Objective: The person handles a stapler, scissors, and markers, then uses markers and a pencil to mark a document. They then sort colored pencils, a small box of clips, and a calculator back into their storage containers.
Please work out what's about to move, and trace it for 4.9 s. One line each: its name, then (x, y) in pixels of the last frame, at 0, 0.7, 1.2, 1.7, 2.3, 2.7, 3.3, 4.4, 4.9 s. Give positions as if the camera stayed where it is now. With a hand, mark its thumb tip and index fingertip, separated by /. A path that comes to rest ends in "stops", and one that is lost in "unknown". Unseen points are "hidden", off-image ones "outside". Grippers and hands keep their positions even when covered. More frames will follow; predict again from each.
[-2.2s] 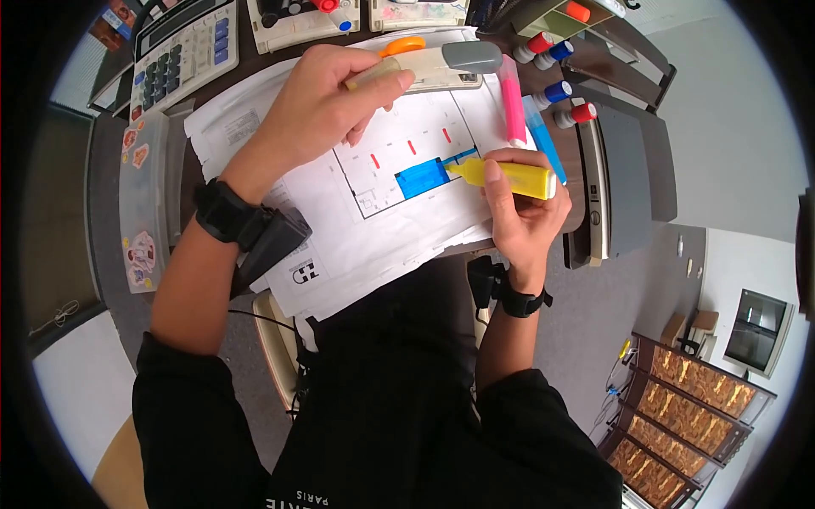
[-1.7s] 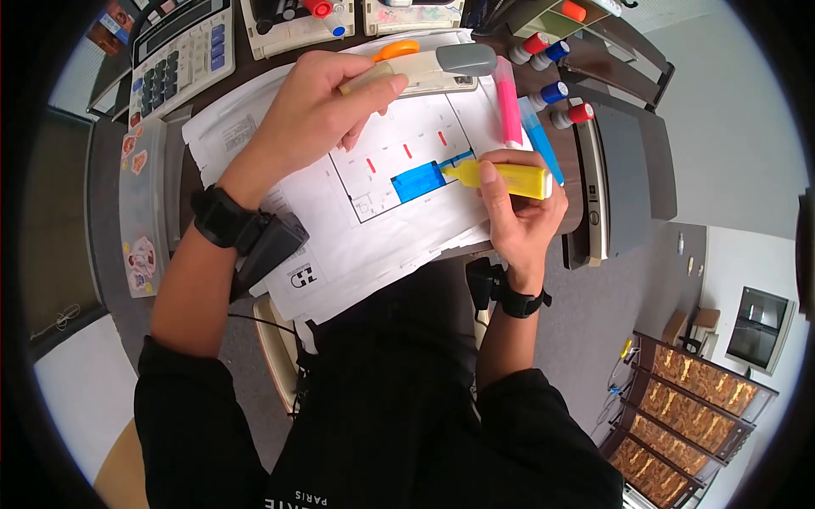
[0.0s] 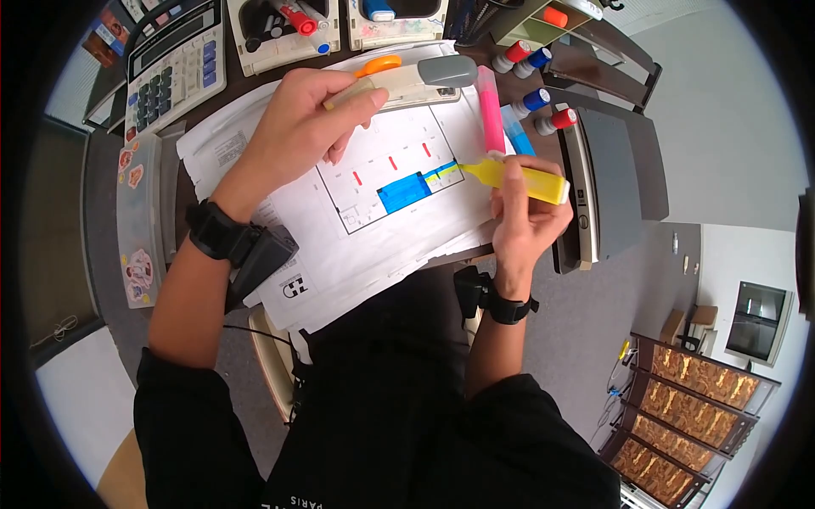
yellow highlighter: (520, 179) (489, 188) (484, 187) (501, 181) (510, 176) (508, 195) (489, 194) (510, 182) (512, 179)
right hand: (503, 164)/(504, 161) (472, 180)/(476, 173) (466, 181)/(472, 173) (484, 167)/(488, 165) (497, 161)/(499, 160) (491, 185)/(494, 178) (470, 186)/(475, 178) (496, 167)/(497, 165) (503, 165)/(502, 164)

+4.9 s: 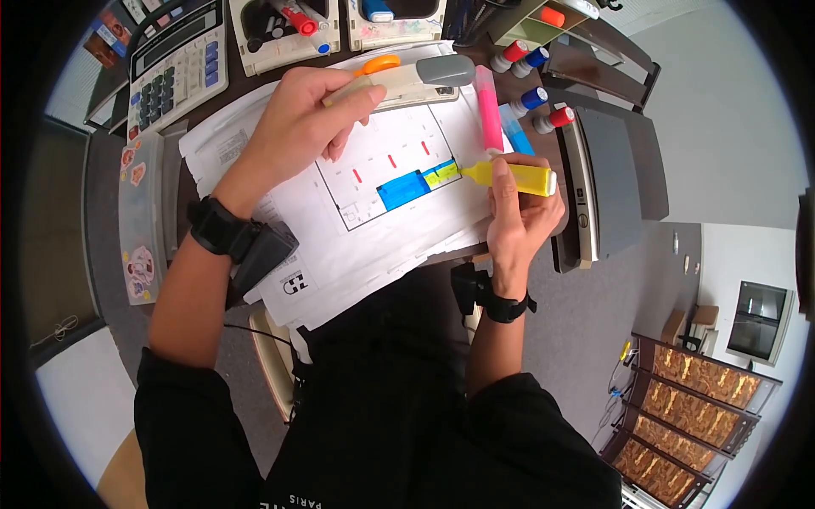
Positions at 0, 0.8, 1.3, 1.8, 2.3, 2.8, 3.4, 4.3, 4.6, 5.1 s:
yellow highlighter: (511, 176) (490, 193) (484, 193) (490, 191) (505, 184) (512, 180) (513, 186) (480, 183) (489, 178) (505, 172)
right hand: (501, 162)/(501, 161) (473, 186)/(476, 179) (466, 186)/(472, 178) (472, 182)/(477, 177) (488, 171)/(492, 169) (500, 166)/(502, 166) (499, 177)/(501, 168) (460, 175)/(465, 166) (469, 167)/(475, 162) (493, 157)/(495, 156)

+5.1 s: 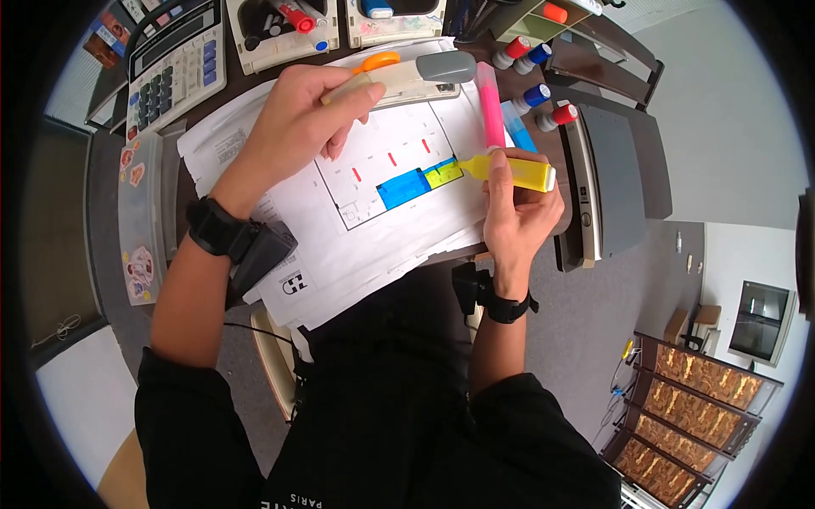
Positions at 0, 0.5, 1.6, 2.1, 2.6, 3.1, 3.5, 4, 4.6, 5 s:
yellow highlighter: (507, 171) (520, 175) (500, 179) (494, 186) (463, 186) (444, 176) (463, 180) (557, 168) (551, 163) (551, 163)
translucent yellow highlighter cap: (345, 90) (345, 90) (366, 117) (381, 148) (381, 155) (370, 139) (384, 143) (535, 131) stops
pink highlighter: (492, 117) (492, 117) (492, 117) (492, 117) (492, 117) (492, 117) (492, 117) (492, 117) (492, 116) (504, 161)
translucent pink highlighter cap: (485, 75) (485, 75) (485, 75) (485, 75) (485, 75) (485, 75) (485, 75) (485, 75) (485, 75) (451, 116)
left hand: (379, 91)/(354, 125) (378, 93)/(355, 125) (398, 130)/(406, 114) (408, 163)/(422, 145) (407, 174)/(423, 153) (418, 152)/(401, 143) (434, 157)/(426, 132) (377, 78)/(397, 65) (380, 89)/(399, 82) (406, 125)/(431, 85)
right hand: (495, 155)/(497, 154) (511, 161)/(510, 155) (504, 183)/(503, 157) (497, 201)/(497, 165) (471, 205)/(473, 169) (458, 200)/(457, 189) (477, 203)/(477, 194) (561, 196)/(575, 174) (491, 154)/(513, 132) (551, 187)/(536, 174)

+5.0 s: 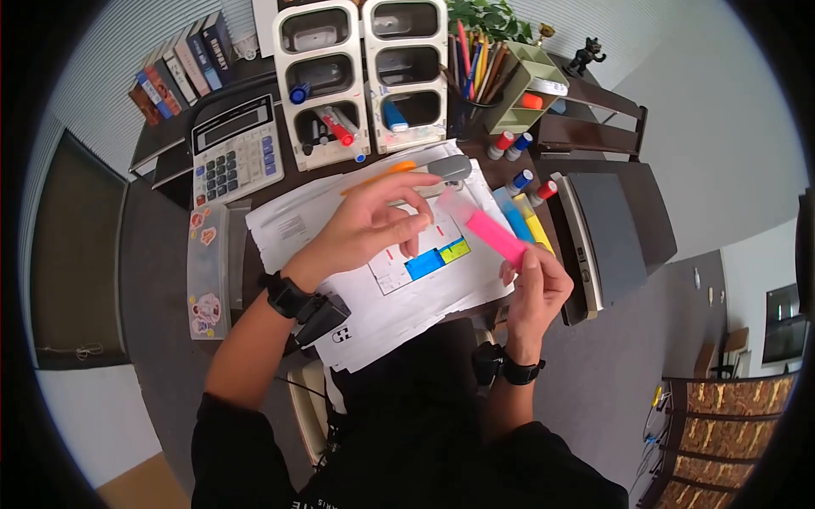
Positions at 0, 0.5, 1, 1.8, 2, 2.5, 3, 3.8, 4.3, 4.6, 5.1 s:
pink highlighter: (497, 237) (476, 242) (480, 245) (539, 253) (519, 261) (518, 260) (518, 259) (450, 266) (442, 266) (453, 262) (475, 247)
translucent pink highlighter cap: (456, 206) (423, 237) (433, 243) hidden hidden hidden (420, 239) (402, 218) (399, 215) (398, 213) (403, 218)
left hand: (422, 219)/(437, 190) (432, 244)/(431, 243) (438, 258)/(435, 256) (487, 421)/(478, 411) (510, 474)/(499, 473) (491, 506)/(484, 505) (454, 283)/(457, 265) (397, 231)/(393, 237) unknown
right hand: (527, 251)/(517, 243) (460, 236)/(452, 224) (477, 238)/(455, 231) (550, 251)/(535, 240) (527, 259)/(508, 246) (527, 257)/(511, 244) (522, 250)/(519, 239) (433, 263)/(438, 256) (415, 273)/(427, 263) (429, 256)/(436, 251) (467, 236)/(463, 236)

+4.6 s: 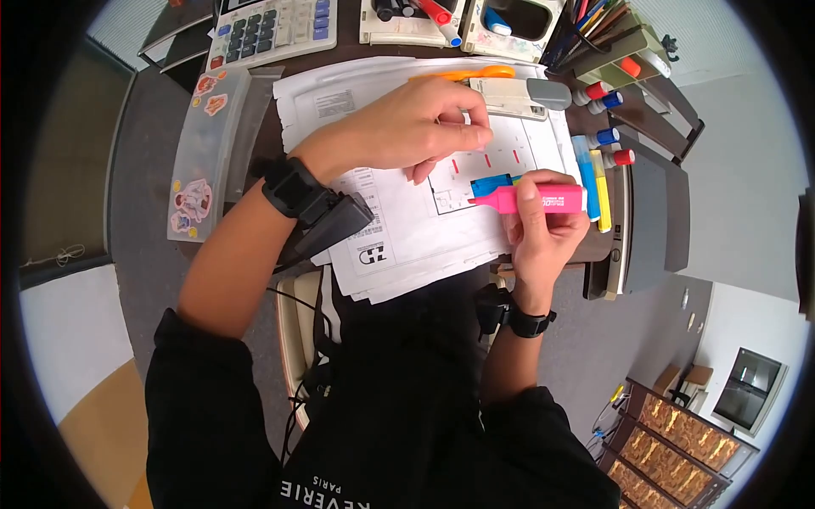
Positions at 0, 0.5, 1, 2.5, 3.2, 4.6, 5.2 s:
pink highlighter: (532, 199) (557, 190) (519, 199) (497, 214) (498, 216) (527, 210) (499, 221)
right hand: (514, 182)/(521, 180) (561, 174)/(551, 173) (511, 190)/(513, 183) (480, 207)/(487, 193) (481, 206)/(488, 197) (517, 198)/(518, 192) (478, 217)/(488, 202)

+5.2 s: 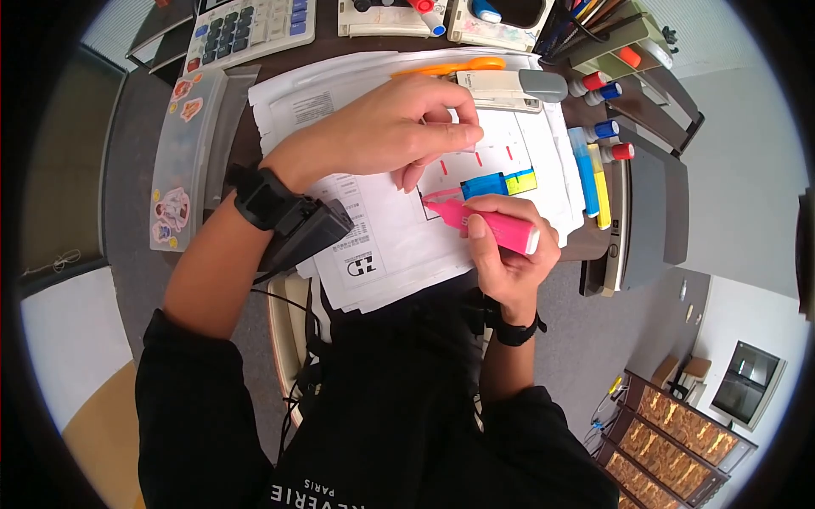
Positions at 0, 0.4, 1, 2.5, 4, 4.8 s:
pink highlighter: (488, 224) (489, 222) (518, 216) (497, 222) (490, 228) (506, 221)
right hand: (465, 219)/(476, 204) (469, 212)/(478, 201) (505, 199)/(506, 196) (481, 208)/(486, 203) (473, 222)/(478, 208) (493, 209)/(495, 204)

